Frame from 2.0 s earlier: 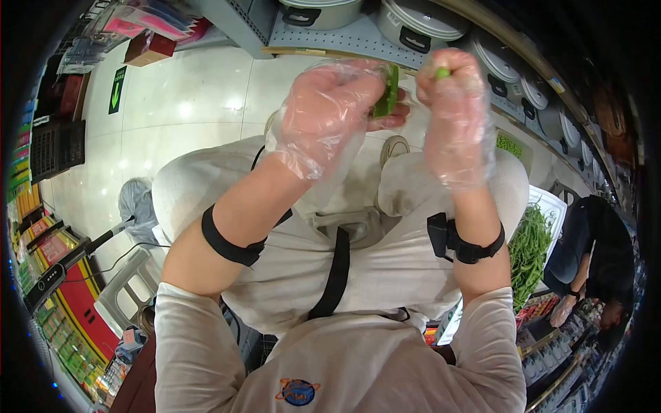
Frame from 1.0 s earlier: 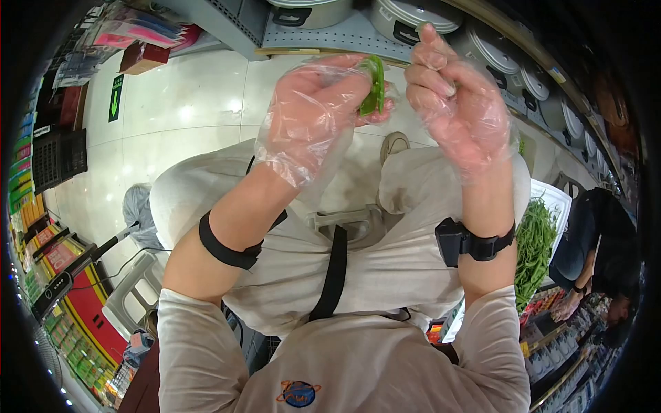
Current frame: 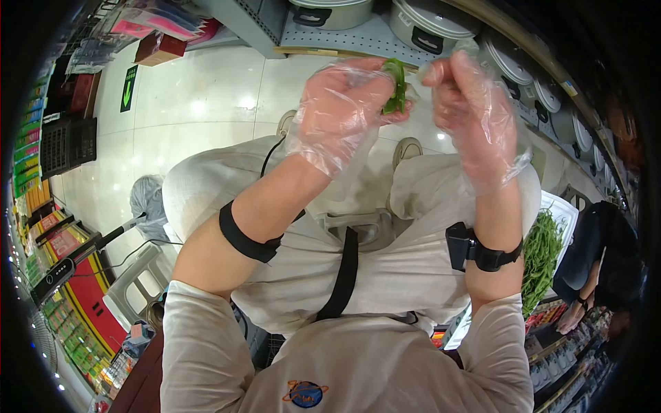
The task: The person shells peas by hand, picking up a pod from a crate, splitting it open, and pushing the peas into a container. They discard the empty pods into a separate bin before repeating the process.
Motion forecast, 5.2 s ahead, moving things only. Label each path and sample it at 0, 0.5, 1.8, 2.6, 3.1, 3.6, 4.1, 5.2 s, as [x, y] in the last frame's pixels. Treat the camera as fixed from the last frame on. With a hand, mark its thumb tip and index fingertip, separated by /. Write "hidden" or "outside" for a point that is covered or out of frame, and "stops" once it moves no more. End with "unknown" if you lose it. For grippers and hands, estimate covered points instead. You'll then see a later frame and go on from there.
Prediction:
green pea pod: [396, 87] [394, 85] [391, 80] [396, 80] [407, 88] [520, 102] hidden hidden
handful of shelled peas: hidden hidden [430, 70] hidden hidden hidden hidden [549, 197]
left hand: [390, 75]/[394, 72] [388, 74]/[388, 67] [385, 66]/[386, 64] [393, 67]/[390, 62] [405, 71]/[398, 62] [415, 66]/[415, 60] [425, 80]/[424, 74] [420, 49]/[407, 49]
right hand: [457, 56]/[428, 79] [467, 76]/[445, 56] [437, 74]/[423, 72] [454, 68]/[426, 62] [420, 71]/[414, 79] [537, 99]/[529, 93] [507, 240]/[509, 242] [566, 198]/[560, 181]

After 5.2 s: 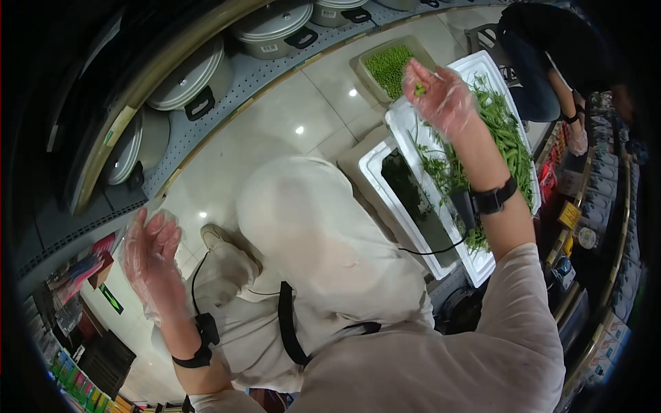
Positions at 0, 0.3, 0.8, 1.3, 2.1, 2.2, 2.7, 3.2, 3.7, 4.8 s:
left hand: [132, 228]/[143, 209] [140, 210]/[150, 195] [143, 199]/[154, 183] [130, 234]/[144, 204] [133, 218]/[145, 198] [131, 220]/[145, 200] [141, 234]/[153, 208] [141, 242]/[154, 214] [140, 242]/[151, 213] [169, 247]/[181, 211]
right hand: [438, 68]/[411, 63] [442, 41]/[430, 40] [447, 36]/[441, 33] [455, 27]/[452, 22] [468, 36]/[467, 24] [482, 52]/[480, 33] [460, 150]/[460, 145] [445, 155]/[456, 144] [479, 132]/[483, 128] [557, 168]/[553, 150]

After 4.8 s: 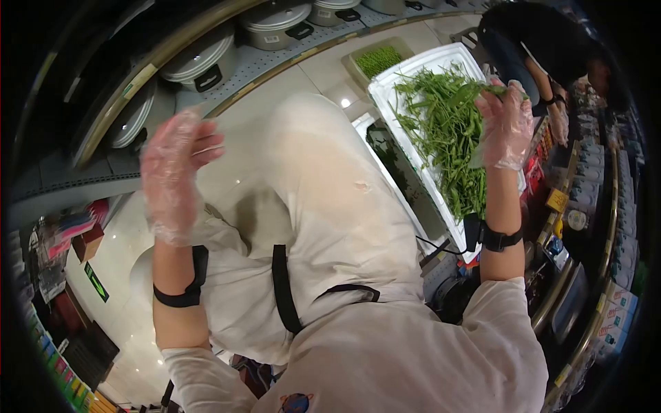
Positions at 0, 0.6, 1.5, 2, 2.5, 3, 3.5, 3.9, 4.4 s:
green pea pod: hidden [167, 133] [149, 175] [156, 173] [153, 181] [158, 185] [157, 197] [152, 176] [150, 174]
green pea pod: [500, 92] [187, 86] [147, 123] [155, 118] [151, 137] [143, 152] [141, 165] [142, 163] [143, 155]
thin green pea stem: hidden [177, 120] [153, 159] [160, 161] [161, 166] [166, 185] [172, 188] [169, 176] [168, 169]
left hand: [183, 119]/[195, 110] [172, 155]/[163, 132] [160, 174]/[150, 162] [166, 178]/[149, 155] [160, 185]/[151, 175] [158, 193]/[164, 189] [151, 195]/[170, 191] [159, 183]/[148, 171] [145, 172]/[157, 161]
right hand: [511, 92]/[508, 84] [182, 75]/[185, 60] [148, 157]/[137, 90] [170, 156]/[159, 144] [168, 167]/[163, 158] [173, 172]/[158, 171] [165, 177]/[161, 178] [157, 164]/[158, 170] [162, 153]/[158, 158]

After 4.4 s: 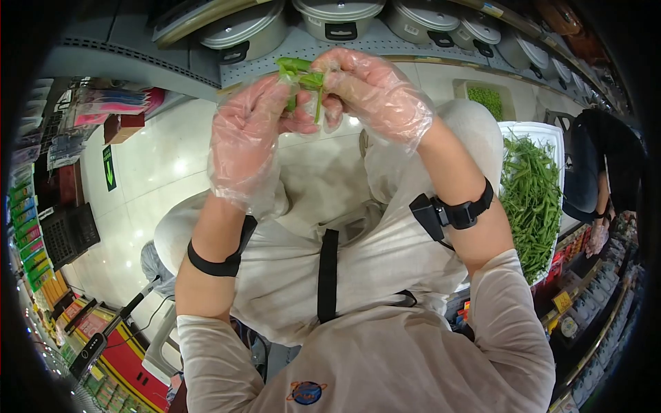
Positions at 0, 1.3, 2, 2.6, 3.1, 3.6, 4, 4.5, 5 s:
green pea pod: [290, 91] [266, 54] [283, 61] [274, 91] [265, 58] [285, 50] [289, 60] [284, 72] [304, 80]
thin green pea stem: [319, 99] [509, 142] hidden hidden hidden hidden hidden hidden hidden
handful of shelled peas: hidden hidden hidden hidden hidden hidden [290, 59] [283, 71] [305, 76]
left hand: [287, 85]/[302, 82] [246, 59]/[278, 43] [260, 62]/[298, 49] [251, 81]/[287, 75] [270, 76]/[265, 67] [286, 68]/[285, 63] [278, 69]/[292, 67] [265, 77]/[282, 74] [288, 86]/[300, 84]
right hand: [326, 78]/[311, 80] [507, 151]/[507, 147] [534, 172]/[534, 166] [279, 70]/[279, 74] [262, 55]/[268, 58] [296, 46]/[292, 52] [303, 42]/[294, 54] [306, 62]/[294, 44] [312, 81]/[320, 67]

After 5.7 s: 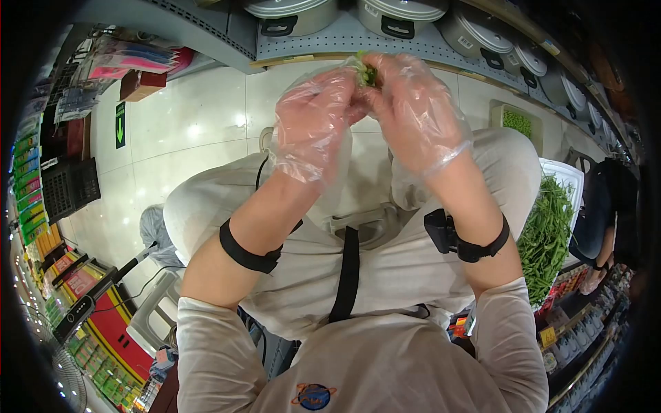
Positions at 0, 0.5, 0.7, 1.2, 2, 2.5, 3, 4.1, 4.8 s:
green pea pod: [365, 73] [359, 78] [358, 68] [357, 68] [408, 53] [418, 53] [420, 54] [450, 77] [483, 143]
handful of shelled peas: [368, 75] hidden hidden hidden [496, 59] hidden hidden hidden hidden
left hand: [355, 81]/[364, 95] [347, 84]/[356, 98] [348, 84]/[357, 93] [341, 73]/[356, 79] [402, 64]/[398, 58] [416, 51]/[406, 50] [422, 44]/[410, 54] [444, 81]/[437, 74] [373, 114]/[393, 112]
right hand: [372, 89]/[370, 60] [359, 90]/[364, 69] [359, 81]/[364, 70] [374, 69]/[377, 66] [504, 27]/[499, 30] [534, 79]/[537, 83] [547, 115]/[546, 115] [545, 65]/[519, 38] [500, 143]/[495, 135]

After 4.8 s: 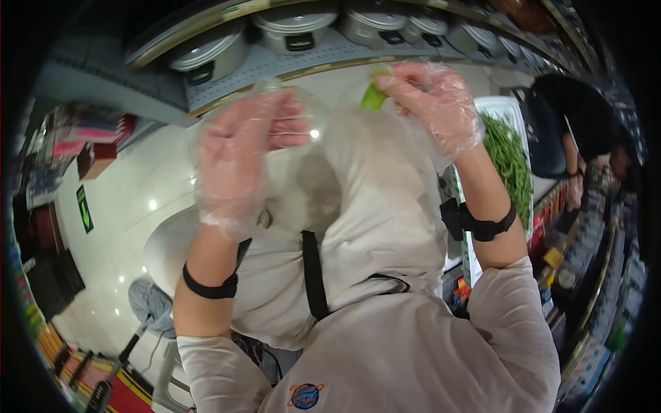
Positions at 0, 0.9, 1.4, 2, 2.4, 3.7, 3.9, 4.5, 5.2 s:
green pea pod with stem: hidden hidden hidden [522, 123] [369, 71] [253, 82] [253, 90] [254, 94] [262, 90]
left hand: [270, 99]/[289, 95] [309, 84]/[310, 82] [303, 83]/[297, 82] [329, 81]/[324, 77] [341, 86]/[326, 61] [252, 88]/[249, 77] [254, 98]/[249, 84] [245, 105]/[248, 91] [251, 98]/[253, 84]
right hand: [385, 85]/[384, 84] [474, 162]/[473, 164] [465, 143]/[471, 149] [519, 144]/[516, 138] [400, 75]/[402, 58] [273, 75]/[265, 70] [272, 86]/[267, 80] [271, 92]/[271, 91] [269, 85]/[271, 94]

